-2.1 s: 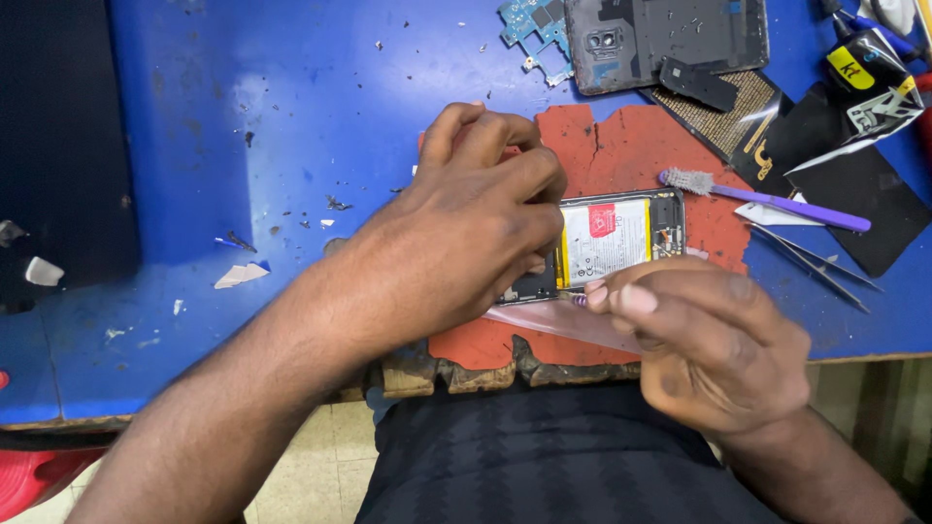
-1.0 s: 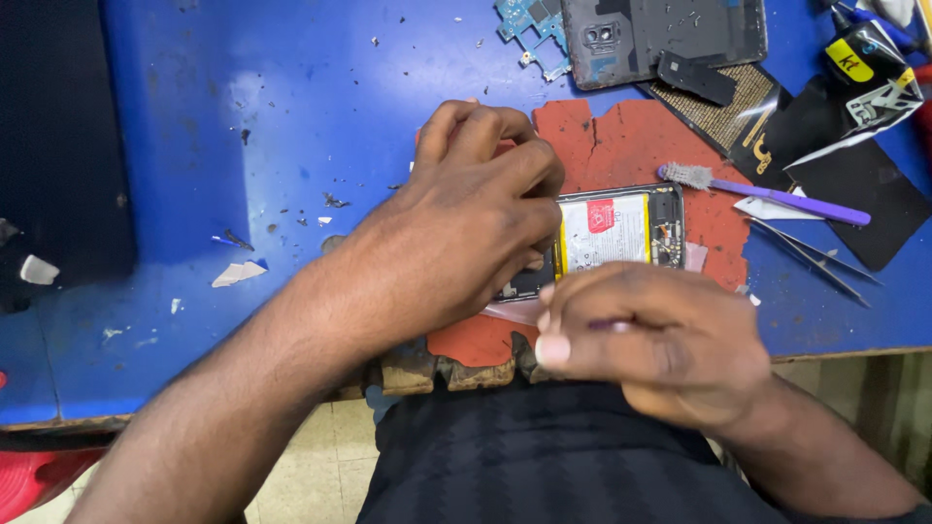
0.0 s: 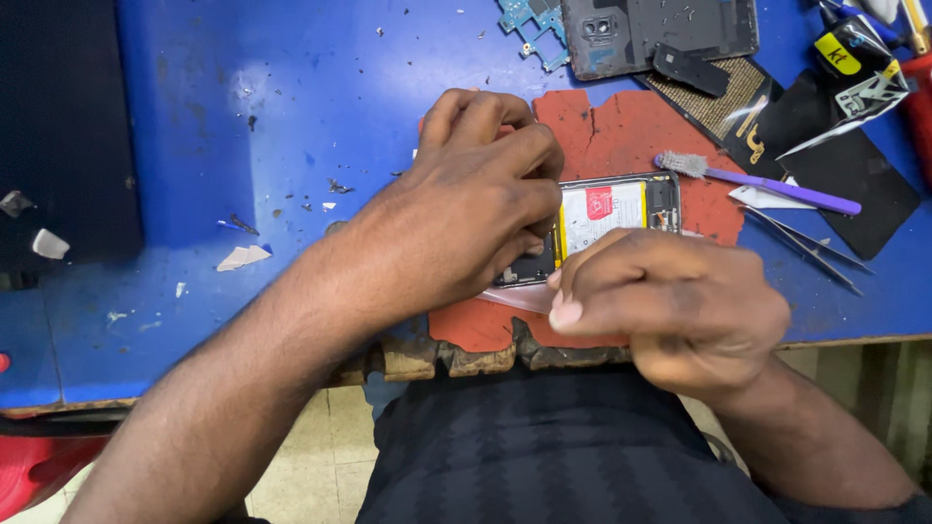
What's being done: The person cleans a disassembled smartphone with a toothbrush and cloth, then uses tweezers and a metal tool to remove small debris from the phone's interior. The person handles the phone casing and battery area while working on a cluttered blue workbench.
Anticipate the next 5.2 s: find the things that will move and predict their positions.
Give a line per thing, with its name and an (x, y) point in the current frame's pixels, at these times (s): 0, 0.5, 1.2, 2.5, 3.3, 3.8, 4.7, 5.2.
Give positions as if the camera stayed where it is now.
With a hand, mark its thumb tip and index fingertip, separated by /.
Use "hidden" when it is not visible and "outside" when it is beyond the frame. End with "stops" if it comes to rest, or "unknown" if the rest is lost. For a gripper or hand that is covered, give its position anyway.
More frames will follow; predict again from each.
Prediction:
purple precision screwdriver: (605, 290) (596, 286) (591, 281) hidden (610, 285) (630, 288) (736, 232) (653, 270)
left hand: (530, 247)/(544, 215) (525, 246)/(541, 214) (528, 244)/(542, 215) (527, 247)/(545, 212) (529, 245)/(545, 213) (536, 256)/(540, 215) (495, 150)/(485, 130) (500, 180)/(516, 157)
right hand: (594, 306)/(574, 306) (587, 305)/(583, 309) (581, 311)/(581, 309) (582, 307)/(565, 314) (597, 304)/(585, 302) (626, 293)/(632, 289) (740, 234)/(820, 207) (655, 260)/(692, 232)

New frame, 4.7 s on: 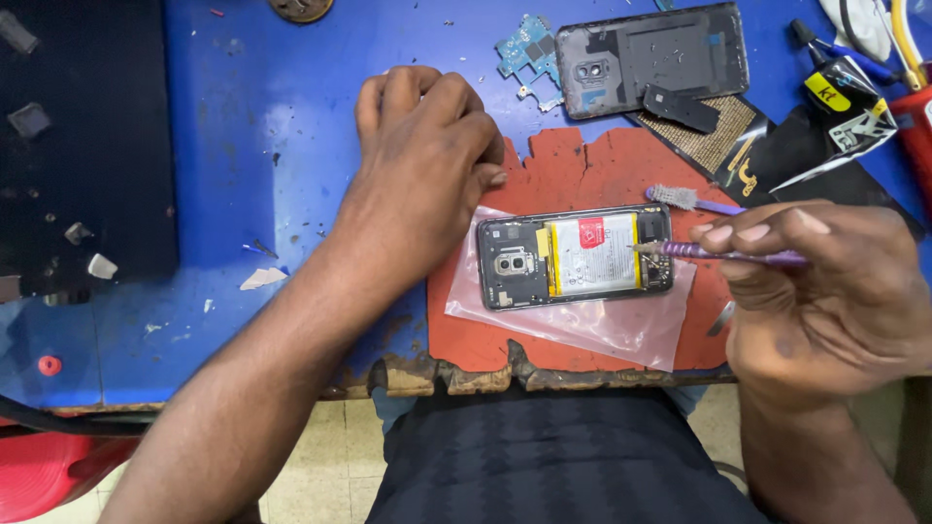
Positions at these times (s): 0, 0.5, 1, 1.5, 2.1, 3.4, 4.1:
purple precision screwdriver: (721, 253) (639, 285) (598, 292) (579, 347) (562, 292) (842, 280) (762, 255)
left hand: (499, 178)/(489, 160) (501, 205)/(515, 185) (518, 261)/(538, 239) (518, 258)/(537, 236) (524, 259)/(539, 242) (533, 302)/(530, 296) (541, 295)/(527, 298)
right hand: (727, 255)/(795, 230) (645, 279)/(673, 253) (614, 290)/(628, 269) (558, 354)/(548, 351) (616, 313)/(608, 292) (811, 279)/(874, 252) (751, 284)/(745, 260)

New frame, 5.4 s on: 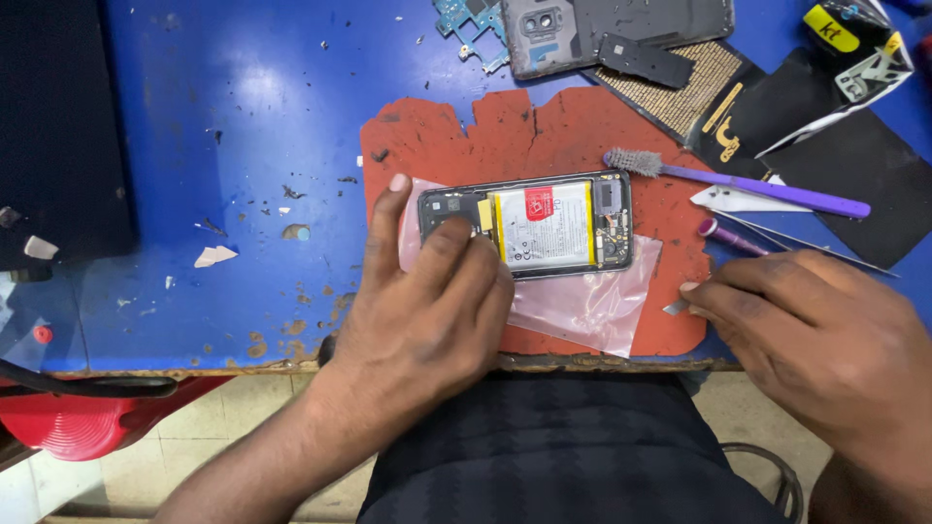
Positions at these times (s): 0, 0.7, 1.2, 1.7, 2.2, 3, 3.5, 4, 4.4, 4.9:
small flat metal blade: (677, 306) (670, 308) (670, 309) (670, 307) (674, 304) (666, 303) (679, 300) (538, 295) (494, 271) (491, 269)
left hand: (481, 287)/(479, 271) (479, 284)/(475, 265) (476, 282)/(471, 267) (432, 241)/(425, 228) (411, 144)/(401, 138) (429, 258)/(424, 244) (433, 271)/(430, 253) (464, 291)/(459, 217) (459, 285)/(452, 205) (461, 283)/(451, 199)
right hand: (704, 317)/(698, 294) (696, 322)/(686, 297) (694, 323)/(687, 296) (696, 315)/(690, 294) (703, 311)/(696, 286) (682, 321)/(697, 303) (706, 317)/(708, 296) (574, 295)/(582, 281) (530, 283)/(527, 264) (527, 284)/(526, 265)

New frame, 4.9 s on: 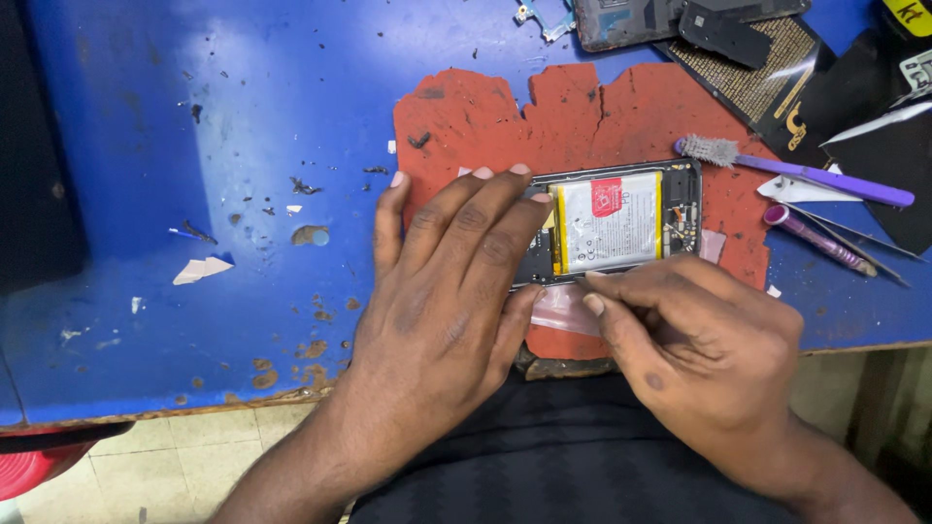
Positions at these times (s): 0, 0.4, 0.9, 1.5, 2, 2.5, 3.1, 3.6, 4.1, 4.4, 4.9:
small flat metal blade: (578, 282) (582, 286) (586, 288) (593, 291) (607, 293) (614, 289) (621, 292) (626, 309) (578, 291) stops
left hand: (531, 296)/(537, 199) (534, 302)/(540, 202) (535, 301)/(549, 246) (558, 317)/(562, 282) (563, 306)/(559, 267) (493, 251)/(489, 224) (556, 135)/(555, 111) (518, 234)/(532, 186) (507, 310)/(519, 217) stops
right hand: (603, 294)/(605, 273) (608, 296)/(603, 277) (611, 297)/(608, 280) (624, 302)/(620, 288) (631, 301)/(635, 282) (638, 297)/(642, 276) (644, 302)/(649, 282) (646, 303)/(656, 285) (608, 297)/(603, 280) (599, 304)/(601, 282) (605, 294)/(606, 284)

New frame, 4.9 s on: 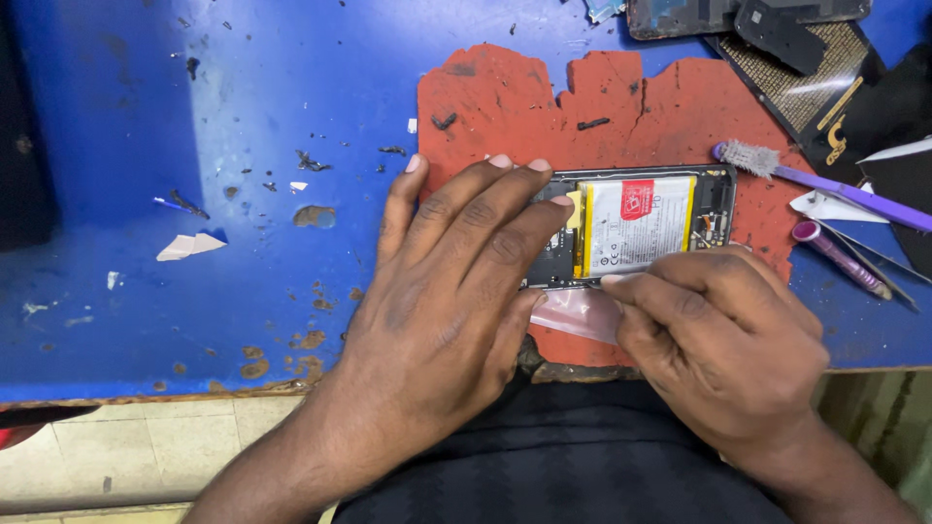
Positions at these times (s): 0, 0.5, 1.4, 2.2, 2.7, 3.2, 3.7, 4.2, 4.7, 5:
left hand: (521, 299)/(555, 206) (525, 299)/(554, 204) (522, 299)/(555, 204) (518, 303)/(555, 207) (518, 299)/(552, 205) (521, 302)/(556, 210) (595, 285)/(630, 182) (591, 276)/(641, 177) (594, 282)/(642, 184) (589, 278)/(641, 173)
right hand: (624, 292)/(629, 282) (624, 297)/(630, 276) (617, 303)/(629, 281) (625, 298)/(629, 278) (627, 315)/(617, 279) (627, 318)/(607, 276) (608, 308)/(630, 283) (605, 315)/(623, 280) (609, 314)/(625, 278) (611, 310)/(624, 274)

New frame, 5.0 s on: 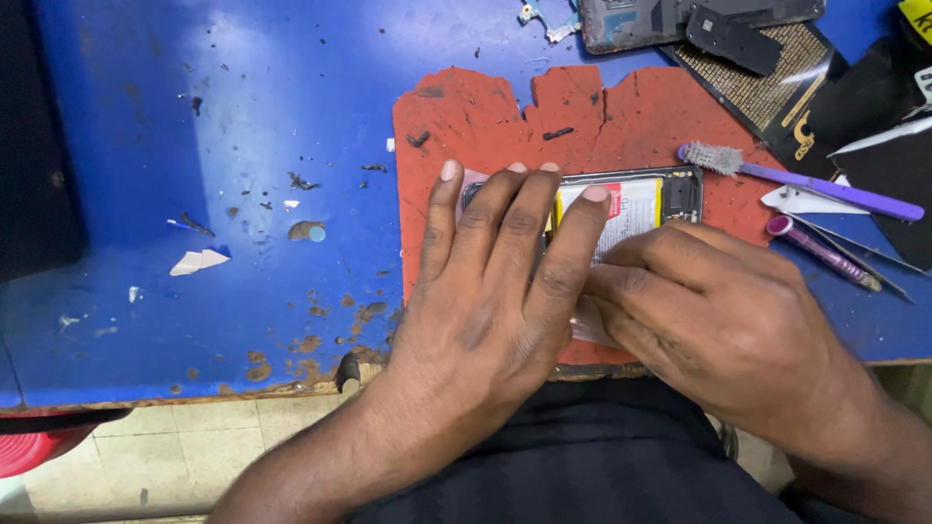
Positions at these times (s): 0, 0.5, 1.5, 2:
left hand: (560, 285)/(589, 185) (477, 312)/(487, 196) (348, 334)/(360, 294) (161, 282)/(151, 262)
right hand: (583, 315)/(591, 280) (591, 312)/(592, 287) (690, 290)/(694, 280) (679, 298)/(681, 289)

